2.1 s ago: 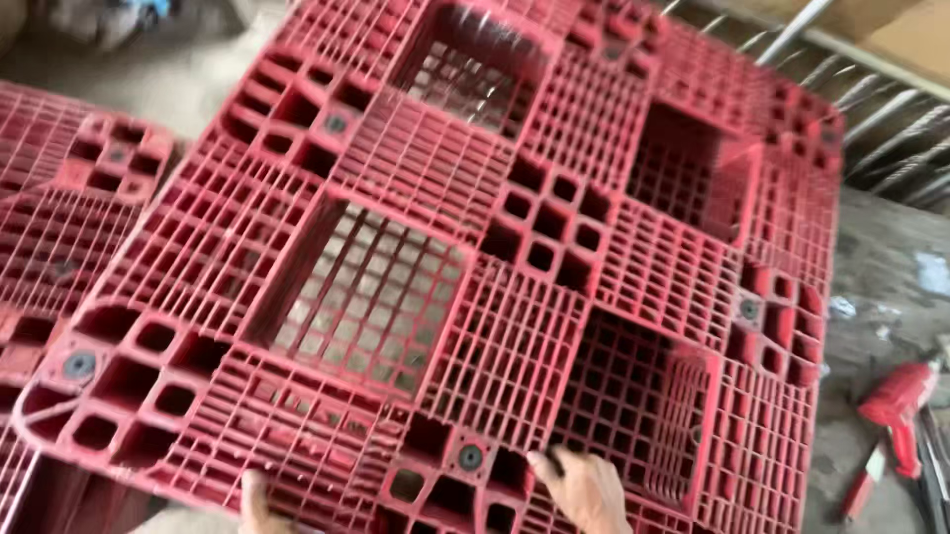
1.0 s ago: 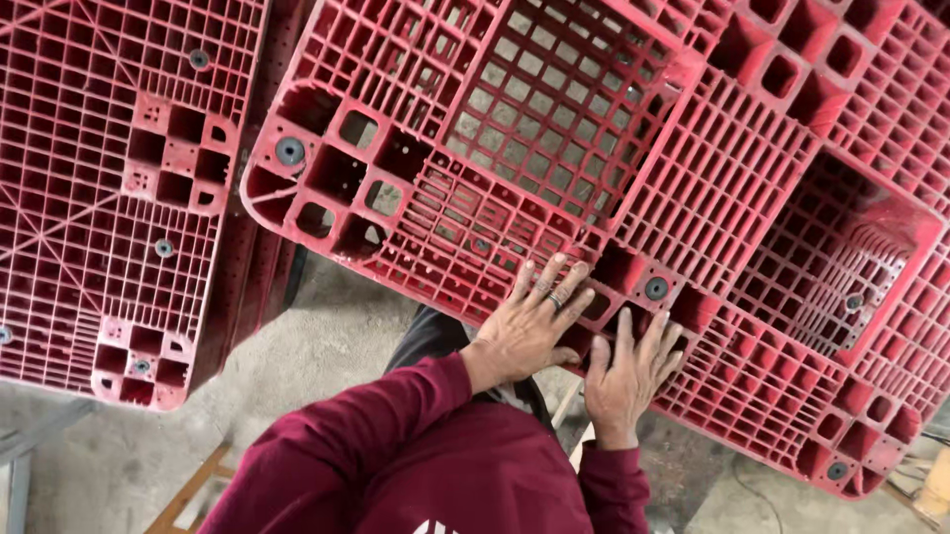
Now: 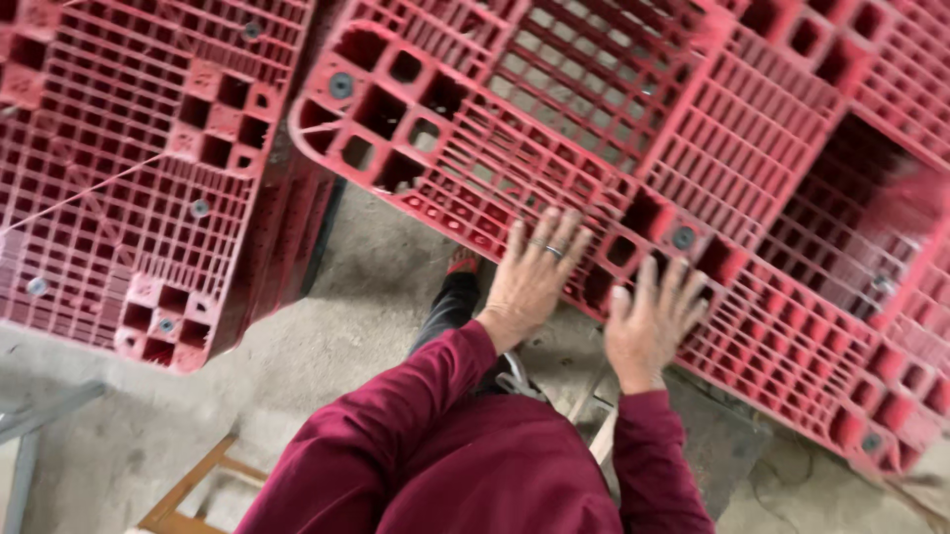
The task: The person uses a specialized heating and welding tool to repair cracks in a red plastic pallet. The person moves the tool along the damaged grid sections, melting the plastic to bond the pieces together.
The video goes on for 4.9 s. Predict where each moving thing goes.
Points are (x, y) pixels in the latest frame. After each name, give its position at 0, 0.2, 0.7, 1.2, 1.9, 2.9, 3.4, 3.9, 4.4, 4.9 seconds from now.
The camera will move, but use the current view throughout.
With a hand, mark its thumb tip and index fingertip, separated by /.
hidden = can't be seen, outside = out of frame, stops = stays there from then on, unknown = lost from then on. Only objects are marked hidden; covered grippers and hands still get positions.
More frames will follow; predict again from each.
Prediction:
red plastic pallet: (668, 171) (686, 203) (720, 248) (742, 229) (786, 233) (866, 165) (783, 148) (698, 152) (669, 178) (685, 194)
left hand: (557, 275)/(584, 225) (563, 273)/(593, 229) (574, 260)/(614, 220) (580, 263)/(616, 223) (602, 285)/(623, 242) (613, 338)/(671, 296) (628, 340)/(670, 288) (653, 328)/(693, 284) (630, 202)/(595, 192) (629, 198)/(591, 202)
right hand: (617, 288)/(648, 258) (615, 296)/(651, 263) (639, 308)/(668, 280) (647, 308)/(672, 277) (659, 316)/(676, 297) (686, 316)/(706, 301) (683, 302)/(695, 283) (700, 299)/(710, 278) (711, 276)/(736, 262) (704, 278)/(741, 259)

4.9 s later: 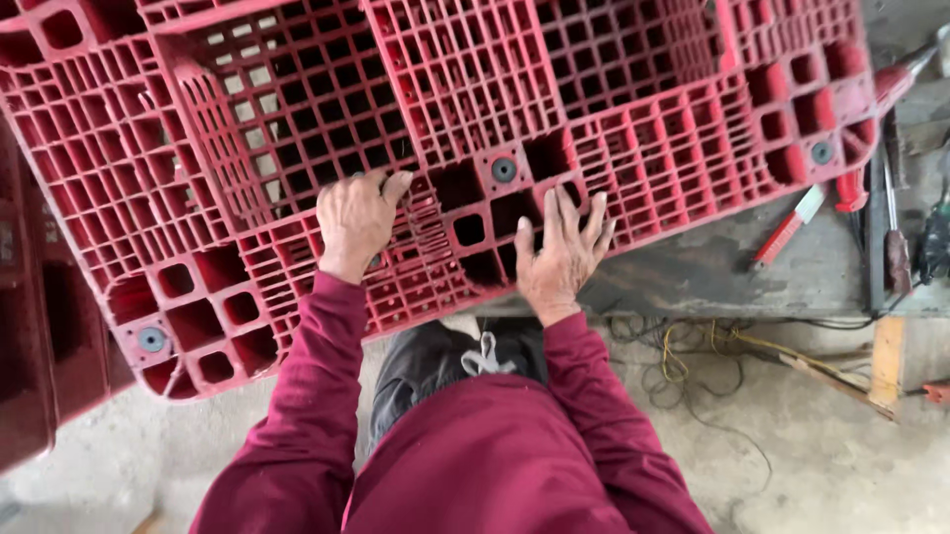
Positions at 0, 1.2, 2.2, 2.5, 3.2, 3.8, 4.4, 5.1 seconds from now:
red plastic pallet: (416, 148) (504, 124) (504, 124) (504, 124) (399, 104) (340, 96) (330, 89) (338, 89)
green-handled soldering iron: (938, 230) (938, 230) (797, 291) (791, 341) (508, 276) (423, 226) (378, 192) (389, 185)
left hand: (408, 170)/(384, 187) (615, 328)/(632, 301) (644, 317)/(646, 299) (561, 241)/(565, 228) (381, 129)/(368, 135) (381, 103)/(378, 116) stops
right hand: (524, 222)/(552, 190) (621, 306)/(629, 289) (740, 318)/(761, 315) (737, 373)/(747, 379) (562, 332)/(547, 321) (495, 259)/(469, 293) (438, 277)/(431, 279) (446, 265)/(437, 273)

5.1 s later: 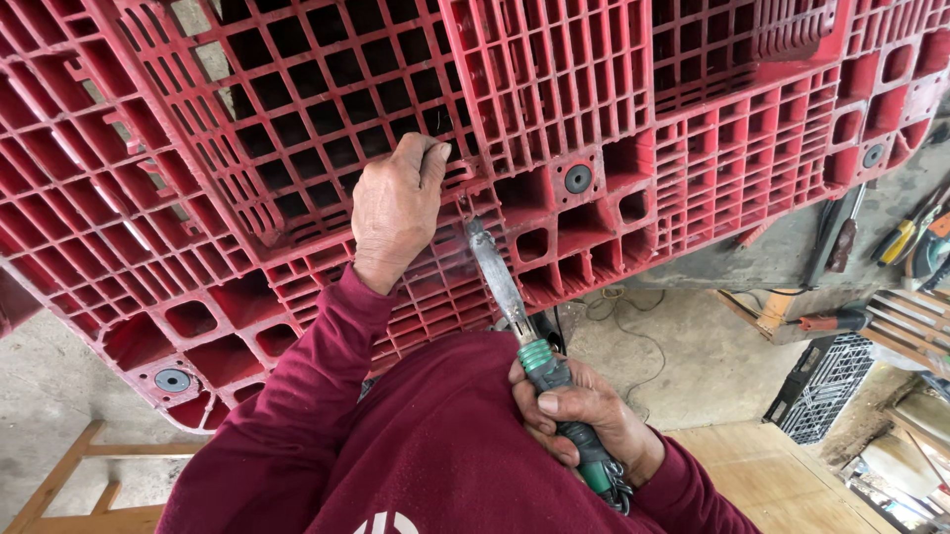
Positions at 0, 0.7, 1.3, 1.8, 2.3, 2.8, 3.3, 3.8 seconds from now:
green-handled soldering iron: (534, 353) (538, 352) (541, 360) (579, 351) (547, 331) (553, 323) (542, 324) (555, 325)
left hand: (444, 145)/(435, 158) (444, 146)/(437, 161) (445, 145)/(438, 157) (425, 189)/(409, 176) (425, 179)/(412, 186) (425, 181)/(413, 188) (422, 180)/(411, 183) (414, 178)/(408, 178)
right hand: (550, 398)/(517, 378) (557, 397)/(522, 379) (561, 399)/(521, 381) (584, 392)/(569, 358) (551, 370)/(573, 311) (556, 362)/(581, 301) (548, 359)/(565, 300) (608, 323)/(536, 335)

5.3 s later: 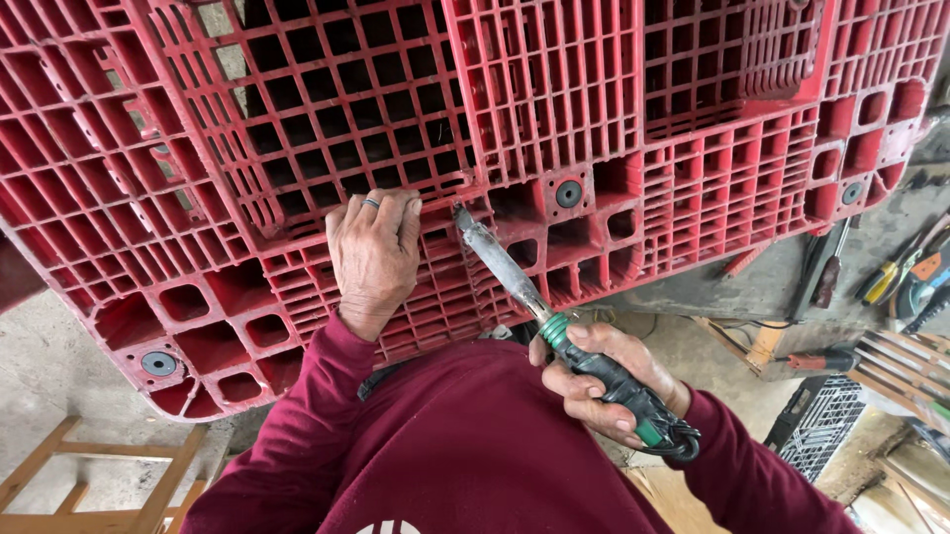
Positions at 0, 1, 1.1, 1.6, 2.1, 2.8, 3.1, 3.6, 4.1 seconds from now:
green-handled soldering iron: (552, 326) (555, 336) (551, 348) (523, 334) (521, 321) (549, 349) (541, 351) (546, 344) (555, 331)
right hand: (581, 327)/(547, 362) (567, 362)/(552, 363) (565, 373)/(555, 350) (518, 373)/(545, 307) (513, 356)/(548, 295) (553, 387)/(565, 333) (542, 398)/(562, 336) (547, 389)/(568, 325) (558, 375)/(577, 308)

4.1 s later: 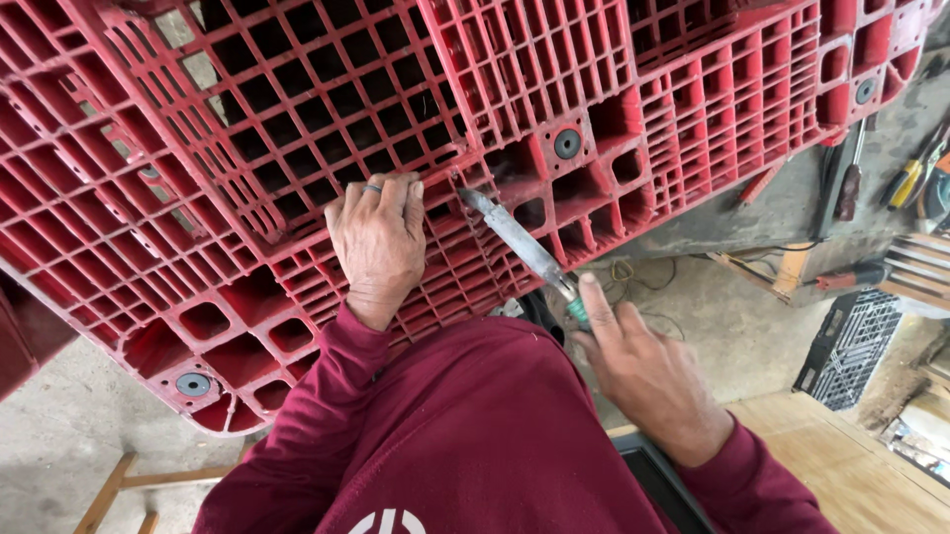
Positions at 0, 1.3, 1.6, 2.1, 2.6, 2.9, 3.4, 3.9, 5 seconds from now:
green-handled soldering iron: (573, 300) (564, 298) (564, 296) (596, 328) (567, 315) (573, 302) (575, 301) (576, 290) (569, 312)
right hand: (581, 344)/(593, 273) (591, 356)/(579, 298) (585, 354)/(578, 299) (597, 382)/(622, 323) (588, 349)/(570, 311) (585, 342)/(578, 297) (602, 352)/(585, 302) (608, 344)/(575, 300) (594, 370)/(584, 306)

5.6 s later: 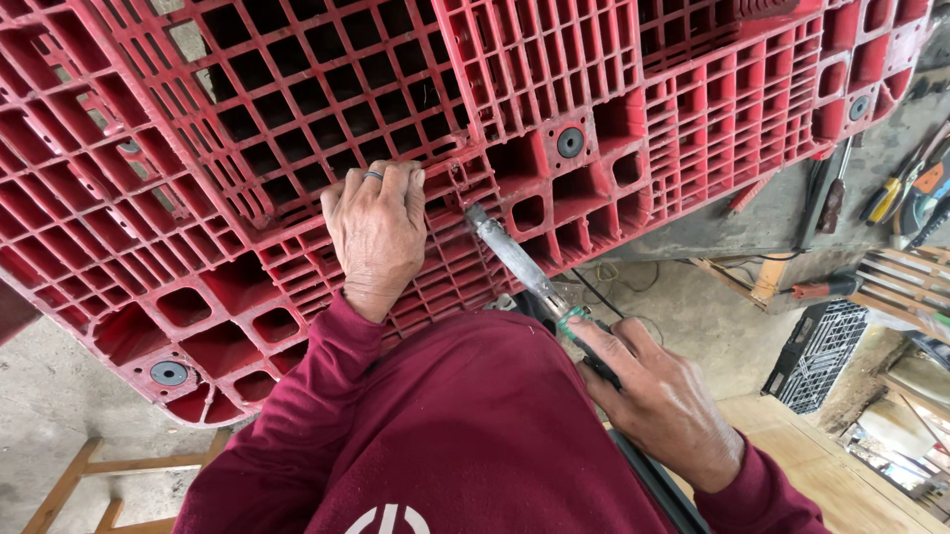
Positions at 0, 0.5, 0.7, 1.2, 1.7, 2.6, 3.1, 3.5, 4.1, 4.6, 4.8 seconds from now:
red plastic pallet: (413, 148) (411, 143) (411, 142) (407, 139) (409, 140) (421, 152) (450, 168) (459, 175) (449, 168) stops
green-handled soldering iron: (567, 316) (571, 300) (576, 292) (576, 283) (582, 285) (575, 331) (592, 320) (592, 319) (584, 310) (584, 308) (584, 318)
left hand: (422, 171)/(413, 173) (436, 199)/(414, 158) (439, 197)/(414, 158) (438, 194)/(412, 154) (438, 194)/(411, 152) (440, 195)/(410, 154) (446, 202)/(414, 161) stops
right hand: (588, 380)/(576, 317) (593, 359)/(584, 297) (599, 353)/(588, 292) (604, 346)/(596, 290) (610, 348)/(603, 295) (602, 359)/(581, 335) (606, 363)/(613, 303) (611, 361)/(607, 318) (613, 351)/(593, 318) (617, 350)/(592, 315) (609, 363)/(600, 325)

